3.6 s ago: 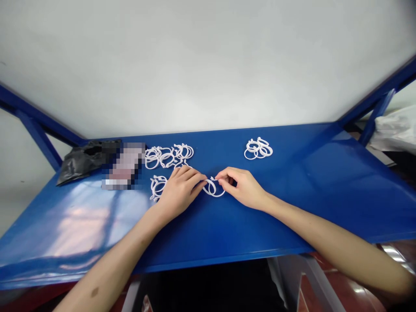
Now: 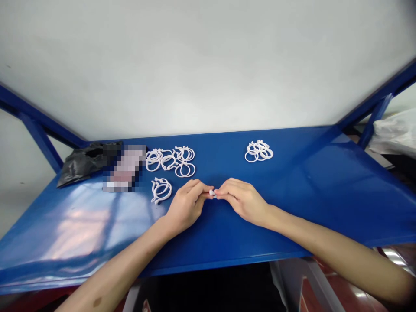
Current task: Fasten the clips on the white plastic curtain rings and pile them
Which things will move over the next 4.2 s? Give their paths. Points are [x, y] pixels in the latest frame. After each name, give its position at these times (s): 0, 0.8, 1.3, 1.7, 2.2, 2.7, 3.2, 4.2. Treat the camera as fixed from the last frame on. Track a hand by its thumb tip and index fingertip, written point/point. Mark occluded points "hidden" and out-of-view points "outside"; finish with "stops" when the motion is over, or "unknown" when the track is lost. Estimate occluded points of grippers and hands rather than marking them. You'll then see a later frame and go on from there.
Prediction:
white plastic curtain ring: [213, 193] [260, 150] hidden hidden hidden hidden hidden hidden
white plastic curtain ring: [188, 170] [187, 170] [199, 169] [216, 182] [215, 189] [224, 177] [269, 153] [265, 159]
white plastic curtain ring: [181, 171] [181, 171] [181, 171] [181, 171] [181, 171] [181, 171] [188, 171] [207, 177]
left hand: [206, 189]/[212, 193] [188, 173]/[187, 173] [198, 178]/[198, 179] [212, 189]/[211, 192] [208, 183]/[210, 188] [206, 180]/[206, 177] [191, 175]/[191, 174] [207, 184]/[208, 185]
right hand: [219, 195]/[214, 199] [261, 145]/[260, 144] [233, 166]/[231, 164] [221, 181]/[219, 174] [220, 188]/[218, 189] [229, 174]/[224, 174] [274, 149]/[276, 149] [222, 180]/[224, 176]

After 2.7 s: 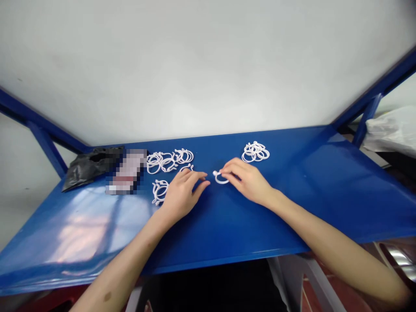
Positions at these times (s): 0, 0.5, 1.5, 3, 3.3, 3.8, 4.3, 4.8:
white plastic curtain ring: [221, 177] [266, 153] [260, 159] [260, 159] hidden hidden hidden hidden
white plastic curtain ring: [187, 171] [187, 173] [204, 177] [213, 184] [249, 151] [257, 150] hidden hidden
white plastic curtain ring: hidden hidden hidden hidden hidden [185, 161] [213, 180] [217, 182]
left hand: [205, 181]/[205, 178] [191, 177]/[191, 176] [206, 185]/[207, 186] [213, 189]/[210, 186] [195, 173]/[197, 163] [192, 171]/[196, 170] [211, 192]/[217, 194] [209, 184]/[209, 183]
right hand: [226, 174]/[222, 174] [271, 149]/[273, 150] [220, 180]/[222, 177] [218, 185]/[215, 185] [251, 146]/[249, 145] [252, 144]/[250, 143] [219, 181]/[217, 175] [219, 184]/[218, 177]

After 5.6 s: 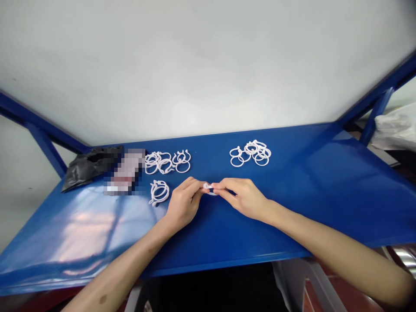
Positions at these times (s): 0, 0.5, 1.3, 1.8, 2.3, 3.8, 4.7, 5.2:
white plastic curtain ring: [211, 189] [210, 194] [253, 151] hidden hidden hidden hidden hidden
white plastic curtain ring: [183, 166] [183, 166] [184, 168] [200, 172] [211, 186] [254, 148] hidden hidden
white plastic curtain ring: [181, 158] [181, 158] [181, 158] [197, 168] [204, 179] [204, 180] [213, 182] [211, 187]
white plastic curtain ring: [185, 156] [185, 156] [185, 156] [195, 163] stops
left hand: [203, 186]/[208, 191] [203, 189]/[206, 197] [188, 175]/[187, 173] [198, 179]/[199, 182] [214, 195]/[214, 196] [208, 186]/[209, 181] [202, 183]/[212, 187] [207, 185]/[207, 192]
right hand: [216, 191]/[212, 193] [215, 195]/[211, 197] [252, 152]/[249, 151] [230, 168]/[228, 165] [216, 185]/[215, 183] [252, 143]/[252, 143] [218, 180]/[217, 173] [217, 188]/[208, 183]

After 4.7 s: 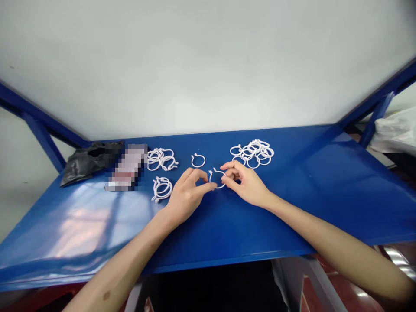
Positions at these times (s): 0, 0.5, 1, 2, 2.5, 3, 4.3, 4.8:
white plastic curtain ring: [218, 179] [216, 184] [215, 189] [247, 146] [252, 146] hidden hidden hidden
white plastic curtain ring: [198, 160] [198, 160] [198, 160] [198, 160] [201, 167] [218, 174] [246, 154] hidden
left hand: [206, 181]/[216, 184] [211, 182]/[211, 189] [210, 186]/[206, 198] [202, 172]/[201, 161] [199, 172]/[200, 173] [212, 182]/[213, 177] [179, 166]/[175, 159] [184, 166]/[182, 168]
right hand: [222, 178]/[221, 171] [221, 185]/[212, 181] [220, 191]/[210, 189] [248, 143]/[244, 143] [253, 141]/[252, 142] [224, 174]/[220, 166] [246, 150]/[244, 147] [240, 157]/[236, 153]

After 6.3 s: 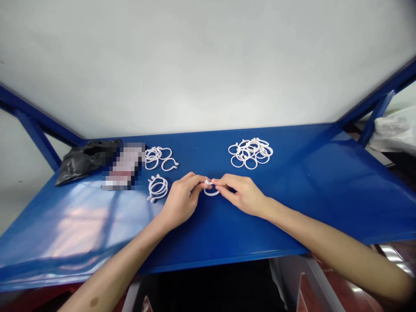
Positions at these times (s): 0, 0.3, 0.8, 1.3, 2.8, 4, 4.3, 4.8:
white plastic curtain ring: [212, 188] [212, 188] [252, 163] [259, 168] stops
white plastic curtain ring: [169, 165] [169, 165] [169, 165] [171, 166] [213, 189] [245, 159] [240, 168] [240, 168]
white plastic curtain ring: hidden hidden hidden hidden [157, 185] [159, 179] [160, 167] [212, 186]
left hand: [203, 181]/[210, 185] [204, 181]/[213, 183] [179, 167]/[177, 160] [175, 169]/[177, 164] [207, 187]/[212, 189] [162, 170]/[164, 171] [160, 161]/[164, 159] [210, 182]/[210, 171]
right hand: [219, 187]/[211, 186] [219, 189]/[210, 189] [249, 153]/[244, 152] [255, 153]/[252, 152] [220, 191]/[212, 194] [244, 155]/[240, 152] [244, 154]/[241, 152] [218, 185]/[213, 182]

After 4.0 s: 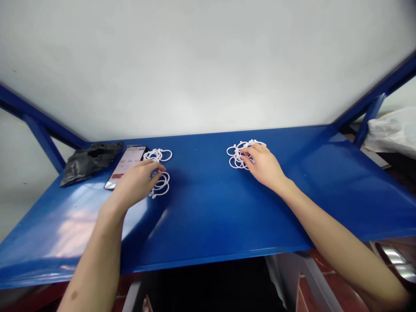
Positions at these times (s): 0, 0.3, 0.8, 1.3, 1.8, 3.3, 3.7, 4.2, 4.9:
white plastic curtain ring: [242, 159] [238, 168] stops
white plastic curtain ring: [160, 179] [161, 167] [211, 185] [212, 189] [226, 169] [226, 157] stops
white plastic curtain ring: hidden [159, 182] [159, 182] [159, 182] hidden [204, 181] [208, 182] [209, 191] [253, 154]
white plastic curtain ring: hidden [161, 189] [161, 189] [161, 189] hidden [182, 182] stops
left hand: [163, 171]/[165, 172] [160, 162]/[165, 161] [209, 183]/[209, 171] [207, 185]/[209, 191] [171, 177]/[178, 169] [192, 174]/[198, 175] [201, 179]/[202, 180] [200, 185]/[203, 191] [182, 176]/[186, 174]
right hand: [242, 156]/[239, 153] [242, 155]/[239, 153] [216, 185]/[212, 182] [216, 192]/[212, 195] [229, 163]/[228, 164] [206, 187]/[203, 187] [208, 185]/[207, 177] [210, 190]/[209, 194] [252, 154]/[251, 154]

